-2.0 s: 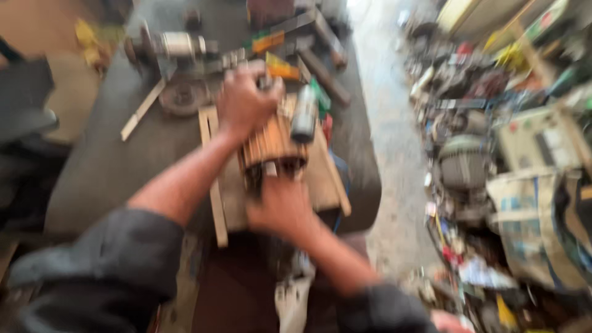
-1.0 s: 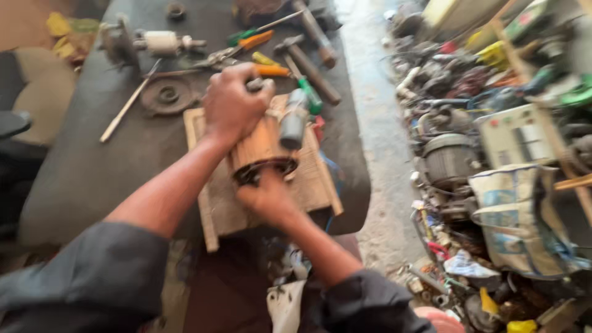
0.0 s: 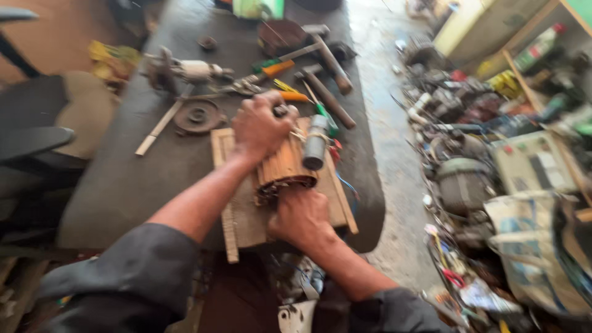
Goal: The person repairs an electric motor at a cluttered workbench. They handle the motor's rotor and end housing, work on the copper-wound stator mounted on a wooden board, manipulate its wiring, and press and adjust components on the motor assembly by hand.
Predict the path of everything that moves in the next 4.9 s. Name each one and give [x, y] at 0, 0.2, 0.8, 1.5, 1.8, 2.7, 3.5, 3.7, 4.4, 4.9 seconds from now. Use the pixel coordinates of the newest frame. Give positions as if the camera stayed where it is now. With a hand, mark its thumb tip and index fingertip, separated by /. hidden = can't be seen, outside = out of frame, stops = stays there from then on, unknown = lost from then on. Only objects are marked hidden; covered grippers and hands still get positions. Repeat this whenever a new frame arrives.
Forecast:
right hand: [278, 221]/[284, 195] [280, 216]/[287, 192] [269, 223]/[283, 204] [261, 216]/[273, 176] [266, 214]/[272, 177] [265, 221]/[280, 196] [268, 227]/[284, 198] [267, 225]/[282, 206] [259, 213]/[277, 184] [263, 221]/[279, 186]

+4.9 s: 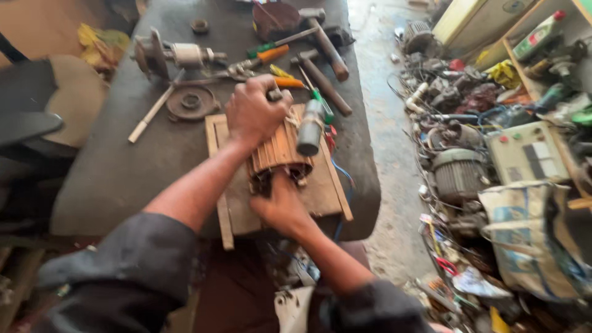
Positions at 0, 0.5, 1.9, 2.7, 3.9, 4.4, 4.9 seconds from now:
right hand: [259, 205]/[274, 171] [274, 213]/[282, 187] [255, 186]/[260, 165] [262, 213]/[277, 194] [261, 197]/[270, 163] [273, 206]/[280, 176] [252, 207]/[273, 180]

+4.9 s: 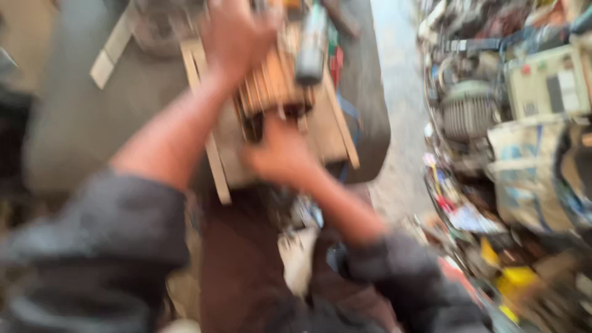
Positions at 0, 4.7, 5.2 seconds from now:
orange motor stator mounted on wooden board: [273, 91] [242, 100] [263, 89]
folded strip of dark sandpaper: hidden [390, 170] [342, 140]
left hand: [280, 9]/outside [235, 37]/[213, 36] [269, 3]/[251, 4]
right hand: [249, 152]/[270, 121] [394, 180]/[400, 170] [358, 146]/[356, 142]

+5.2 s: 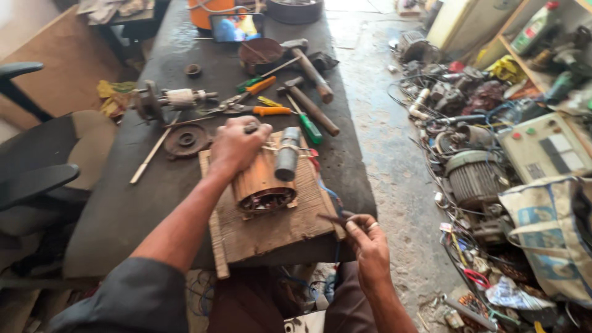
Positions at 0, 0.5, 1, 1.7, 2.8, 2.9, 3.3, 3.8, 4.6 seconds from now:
orange motor stator mounted on wooden board: [266, 183] [283, 181] [297, 147] [282, 146] [277, 149] [279, 151] [279, 149] [277, 152] [272, 143]
folded strip of dark sandpaper: [339, 220] [356, 221] [363, 159] [325, 108] [339, 236] [336, 236] [327, 244] [288, 221] hidden
left hand: [268, 126]/[257, 125] [268, 123]/[268, 122] [244, 106]/[252, 110] [217, 117]/[221, 117] [260, 119]/[244, 96] [275, 128]/[246, 105] [289, 174]/[247, 112] [276, 173]/[240, 122] [274, 168]/[235, 118]
right hand: [353, 225]/[351, 221] [372, 217]/[369, 213] [389, 163]/[389, 155] [342, 103]/[344, 96] [341, 246]/[346, 231] [340, 248]/[346, 236] [334, 253]/[340, 252] [312, 243]/[296, 234] [276, 211]/[263, 204]

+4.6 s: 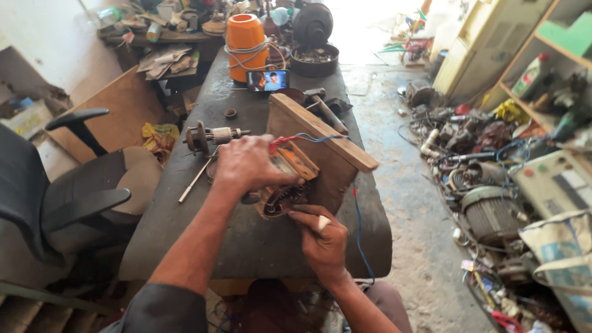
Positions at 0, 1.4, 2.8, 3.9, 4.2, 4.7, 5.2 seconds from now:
orange motor stator mounted on wooden board: [298, 166] [310, 170] [306, 165] [308, 166] [310, 166] [309, 163] [310, 161]
left hand: [300, 186]/[269, 148] [306, 192]/[283, 156] [301, 185]/[282, 145] [300, 186]/[283, 147] [309, 183]/[288, 142] stops
right hand: [301, 221]/[291, 212] [259, 262]/[284, 244] [279, 249]/[289, 235] [274, 234]/[283, 202] [282, 237]/[284, 203] [287, 239]/[291, 191] [291, 240]/[295, 194]

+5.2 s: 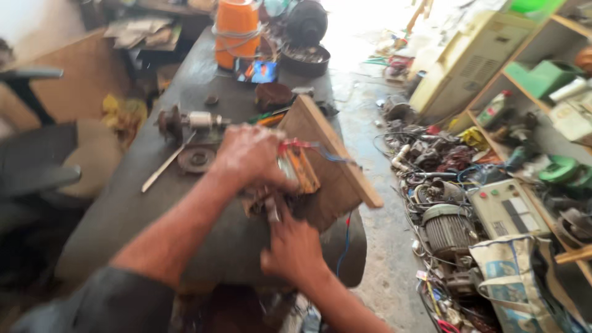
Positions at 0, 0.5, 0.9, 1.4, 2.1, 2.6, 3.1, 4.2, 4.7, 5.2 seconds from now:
orange motor stator mounted on wooden board: [297, 170] [299, 174] [301, 176] [298, 179] [304, 177] [301, 180] [300, 180] [303, 176] [309, 178] [301, 172]
left hand: [295, 193]/[277, 150] [293, 197]/[275, 151] [295, 201]/[275, 154] [294, 198]/[276, 154] [298, 200]/[279, 155] [303, 204]/[279, 158] [300, 201]/[281, 151] [301, 203]/[279, 155] [309, 205]/[287, 153] [301, 201]/[274, 154]
right hand: [266, 248]/[275, 201] [253, 245]/[269, 203] [244, 245]/[263, 197] [245, 243]/[260, 196] [263, 244]/[270, 221] [262, 245]/[270, 223] [247, 249]/[266, 202] [261, 246]/[270, 215] [254, 250]/[272, 198] [262, 246]/[272, 216]

